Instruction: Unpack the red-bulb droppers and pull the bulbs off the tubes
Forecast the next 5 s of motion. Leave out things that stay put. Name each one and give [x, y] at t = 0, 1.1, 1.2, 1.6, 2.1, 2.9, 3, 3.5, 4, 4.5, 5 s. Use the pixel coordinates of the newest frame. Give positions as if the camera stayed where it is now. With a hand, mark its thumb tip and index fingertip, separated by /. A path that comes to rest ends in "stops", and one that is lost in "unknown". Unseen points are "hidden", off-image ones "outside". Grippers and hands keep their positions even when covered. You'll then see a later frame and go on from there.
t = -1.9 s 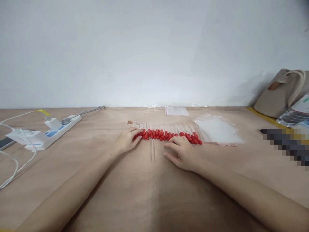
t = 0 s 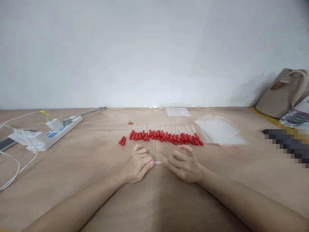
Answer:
red rubber bulb: [152, 162] [113, 129] [112, 132] [116, 138] hidden hidden hidden [119, 142] stops
clear dropper tube: [159, 163] [163, 145] [160, 147] [157, 150] [156, 151] stops
red rubber bulb: hidden hidden hidden [132, 135] [132, 135] [132, 135] [132, 135] [148, 149] [154, 157] [155, 163] [146, 159]
clear dropper tube: hidden hidden hidden hidden [135, 127] [135, 127] [136, 127] [163, 147] [162, 157] [161, 163] [165, 161]
left hand: [152, 162]/[152, 167] [114, 129]/[112, 124] [115, 133]/[113, 130] [124, 136]/[122, 138] [126, 131]/[124, 135] [135, 132]/[130, 135] [134, 131]/[130, 134] [148, 151]/[144, 151] [158, 162]/[160, 154] [156, 162]/[154, 164] [147, 158]/[145, 165]
right hand: [168, 162]/[162, 164] [167, 150]/[163, 148] [164, 150]/[161, 149] [154, 158]/[157, 155] [151, 165]/[153, 153] [151, 167]/[149, 155] [151, 167]/[149, 154] [171, 151]/[171, 136] [166, 158]/[164, 158] [167, 163]/[166, 163] [177, 162]/[170, 165]

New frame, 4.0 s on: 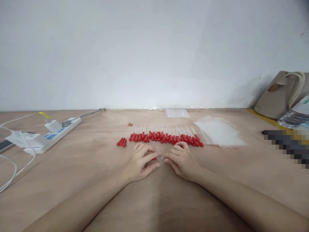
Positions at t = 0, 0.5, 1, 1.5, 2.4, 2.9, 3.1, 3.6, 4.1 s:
red rubber bulb: [154, 159] [155, 165] [146, 161] [113, 133] [118, 138] hidden hidden hidden hidden
clear dropper tube: [162, 158] [162, 165] [165, 162] [163, 147] [157, 152] stops
red rubber bulb: hidden hidden hidden [131, 137] [131, 137] [131, 138] [129, 127] [157, 157] [160, 163]
clear dropper tube: hidden hidden hidden hidden [134, 129] [134, 129] [137, 120] [167, 156] [165, 163]
left hand: [158, 163]/[160, 155] [156, 163]/[155, 165] [147, 159]/[145, 167] [118, 133]/[117, 128] [126, 135]/[125, 136] [130, 135]/[131, 133] [127, 131]/[126, 128] [151, 159]/[155, 157] [160, 163]/[161, 163]
right hand: [167, 159]/[164, 159] [168, 164]/[167, 165] [178, 163]/[170, 167] [169, 151]/[164, 150] [150, 163]/[156, 155] [166, 156]/[166, 150] [170, 153]/[170, 141] [170, 156]/[166, 153] [168, 163]/[167, 162]

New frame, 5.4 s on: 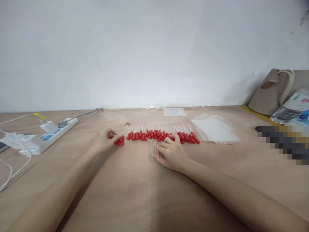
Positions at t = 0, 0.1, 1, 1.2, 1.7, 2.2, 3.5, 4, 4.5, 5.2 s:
red rubber bulb: [129, 136] [129, 136] [130, 135] [126, 126] [157, 158] [159, 161] [112, 130] [115, 134] [111, 133] [112, 136]
clear dropper tube: hidden [132, 128] [133, 127] [134, 120] [165, 158] [163, 161] [161, 146] [158, 149] stops
left hand: [121, 135]/[116, 136] [121, 135]/[117, 137] [136, 137]/[135, 135] [127, 130]/[126, 127] [150, 162]/[156, 159] [159, 161]/[158, 162] [115, 132]/[113, 132] [119, 136]/[115, 134] [115, 135]/[111, 134] [118, 134]/[114, 135]
right hand: [155, 155]/[157, 150] [152, 159]/[156, 150] [165, 157]/[165, 153] [174, 151]/[171, 147] [167, 157]/[163, 153] [166, 161]/[164, 159] [165, 150]/[166, 153] [160, 148]/[162, 153] [152, 159]/[157, 154] [155, 158]/[158, 148]

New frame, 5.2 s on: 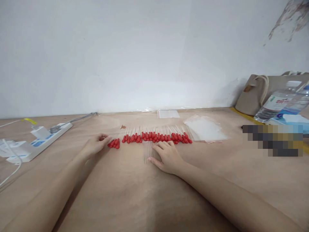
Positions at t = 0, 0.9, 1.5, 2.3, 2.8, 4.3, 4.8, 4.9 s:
red rubber bulb: [124, 139] [123, 138] [149, 160] [150, 164] [146, 163] [107, 138] hidden hidden
clear dropper tube: [127, 131] [127, 130] [155, 158] [153, 164] [152, 164] [153, 151] stops
left hand: [113, 137]/[110, 138] [125, 137]/[122, 138] [146, 158]/[144, 161] [149, 163]/[150, 164] [144, 160]/[140, 170] [110, 134]/[109, 139] [136, 142]/[130, 139] [135, 140]/[131, 139]
right hand: [150, 158]/[153, 149] [169, 152]/[166, 142] [158, 160]/[152, 154] [157, 164]/[155, 164] [163, 159]/[159, 161] [147, 162]/[153, 155] [158, 156]/[161, 151] [162, 156]/[164, 152]

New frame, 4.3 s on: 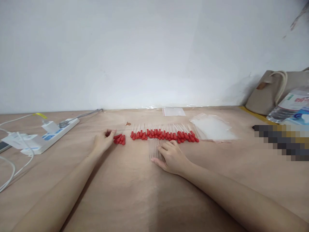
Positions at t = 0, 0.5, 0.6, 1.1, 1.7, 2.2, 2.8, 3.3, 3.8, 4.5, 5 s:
red rubber bulb: [132, 135] [132, 135] [132, 135] [151, 143] [159, 150] [162, 155] [158, 156] [120, 122] [112, 128] [120, 130] hidden
clear dropper tube: [135, 128] [136, 127] [135, 127] [165, 139] [167, 150] [165, 155] [165, 156] [166, 144] [160, 149] [161, 149] [163, 149]
left hand: [116, 130]/[114, 135] [141, 139]/[135, 135] [140, 137]/[136, 136] [147, 146]/[147, 143] [163, 154]/[165, 147] [162, 153]/[159, 158] [160, 151]/[153, 162] [121, 124]/[126, 122] [116, 132]/[115, 130] [126, 129]/[123, 130] [138, 126]/[135, 127]
right hand: [153, 159]/[159, 153] [164, 154]/[166, 149] [168, 153]/[170, 150] [170, 151]/[174, 132] [169, 151]/[169, 152] [169, 153]/[168, 153] [175, 154]/[171, 156] [175, 149]/[168, 142] [161, 152]/[164, 152] [161, 152]/[163, 151] [167, 144]/[166, 147]

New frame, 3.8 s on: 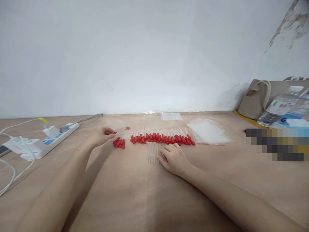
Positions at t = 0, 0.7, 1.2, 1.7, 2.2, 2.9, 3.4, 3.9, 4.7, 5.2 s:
red rubber bulb: [113, 132] [120, 134] hidden hidden hidden hidden hidden hidden hidden hidden
red rubber bulb: [132, 139] [132, 139] [132, 137] [152, 155] [158, 157] [148, 154] [112, 133] [120, 133] [111, 138] hidden
clear dropper tube: hidden [135, 131] [135, 130] [163, 152] [163, 157] [164, 152] [167, 147] [164, 152] stops
left hand: [116, 135]/[115, 134] [127, 133]/[123, 134] [138, 130]/[135, 131] [157, 157]/[155, 154] [158, 157]/[157, 159] [148, 152]/[145, 162] [115, 134]/[116, 134] [122, 133]/[119, 133] [115, 128]/[113, 136] [142, 136]/[136, 138]
right hand: [160, 155]/[163, 155] [160, 154]/[161, 154] [165, 147]/[164, 150] [165, 154]/[164, 148] [165, 157]/[165, 157] [175, 152]/[169, 153] [172, 148]/[171, 150] [163, 160]/[164, 152] [163, 163]/[162, 150] [165, 158]/[162, 147]

